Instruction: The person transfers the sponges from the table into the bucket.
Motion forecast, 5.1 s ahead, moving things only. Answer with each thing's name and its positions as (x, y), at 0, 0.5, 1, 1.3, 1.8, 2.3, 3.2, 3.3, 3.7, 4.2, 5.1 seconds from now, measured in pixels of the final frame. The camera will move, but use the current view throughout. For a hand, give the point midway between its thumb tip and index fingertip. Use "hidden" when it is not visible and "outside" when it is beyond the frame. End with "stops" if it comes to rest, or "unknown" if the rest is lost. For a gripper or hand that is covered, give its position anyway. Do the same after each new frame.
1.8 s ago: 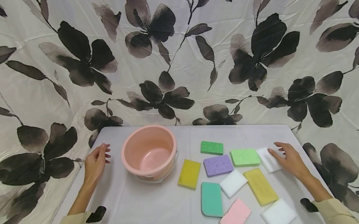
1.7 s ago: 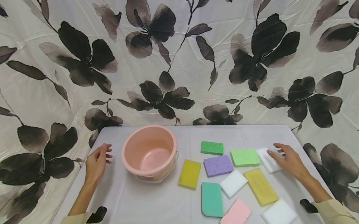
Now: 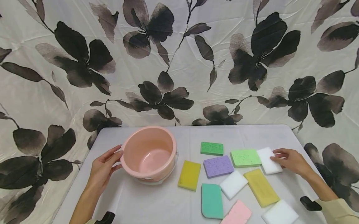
white rectangular sponge: (269, 161) (272, 156) (268, 151) (264, 148) (255, 142) (241, 137) (217, 127) (213, 127) (199, 127) (182, 130) (160, 146)
right hand: (267, 155) (270, 151) (266, 146) (262, 142) (252, 136) (238, 131) (215, 122) (212, 121) (198, 121) (180, 124) (156, 139)

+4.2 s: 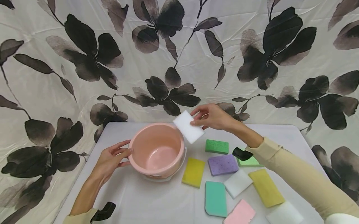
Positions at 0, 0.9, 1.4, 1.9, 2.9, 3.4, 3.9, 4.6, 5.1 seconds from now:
white rectangular sponge: (188, 127) (165, 141) (159, 152) (159, 160) (161, 163) stops
right hand: (186, 121) (162, 135) (154, 144) (152, 154) (151, 156) (152, 148) (158, 138) (175, 128) (187, 128)

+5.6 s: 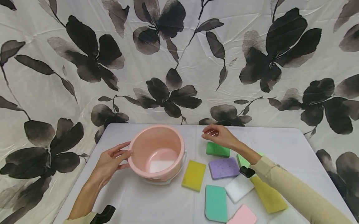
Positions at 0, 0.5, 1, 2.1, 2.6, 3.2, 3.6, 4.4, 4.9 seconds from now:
small dark green sponge: (218, 149) (218, 149) (217, 149) (216, 149) (215, 144) (212, 138) (206, 135) (188, 130) (176, 134)
right hand: (198, 135) (204, 138) (207, 145) (209, 144) (209, 138) (207, 131) (202, 127) (185, 123) (173, 127)

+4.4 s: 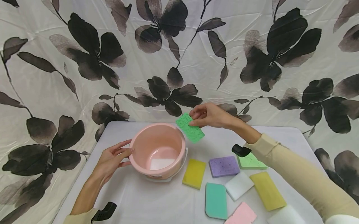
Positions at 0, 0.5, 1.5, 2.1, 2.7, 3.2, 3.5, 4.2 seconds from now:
small dark green sponge: (190, 128) (178, 132) (159, 146) (155, 157) (158, 162) (161, 163) stops
right hand: (186, 121) (174, 125) (154, 139) (150, 150) (151, 156) (154, 157) (153, 153) (157, 141)

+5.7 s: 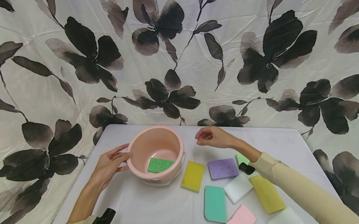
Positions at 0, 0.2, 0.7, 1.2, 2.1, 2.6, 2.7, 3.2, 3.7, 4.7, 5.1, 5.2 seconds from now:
purple sponge: (223, 169) (223, 169) (223, 169) (220, 168) (219, 165) (215, 160) (214, 158) (209, 152) (201, 146) (175, 133) (167, 133) (165, 134)
right hand: (192, 141) (196, 144) (203, 152) (207, 162) (210, 158) (209, 151) (208, 150) (206, 143) (199, 135) (175, 124) (167, 124) (165, 125)

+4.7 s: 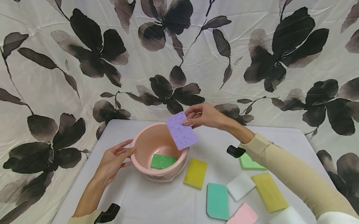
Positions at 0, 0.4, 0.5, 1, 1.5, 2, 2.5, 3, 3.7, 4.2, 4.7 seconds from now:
purple sponge: (181, 131) (173, 131) (171, 131) (164, 136) (164, 139) (162, 144) (164, 147) stops
right hand: (180, 121) (172, 121) (169, 122) (161, 126) (157, 133) (156, 139) (159, 140) (161, 134) (172, 129) (184, 129) (192, 137)

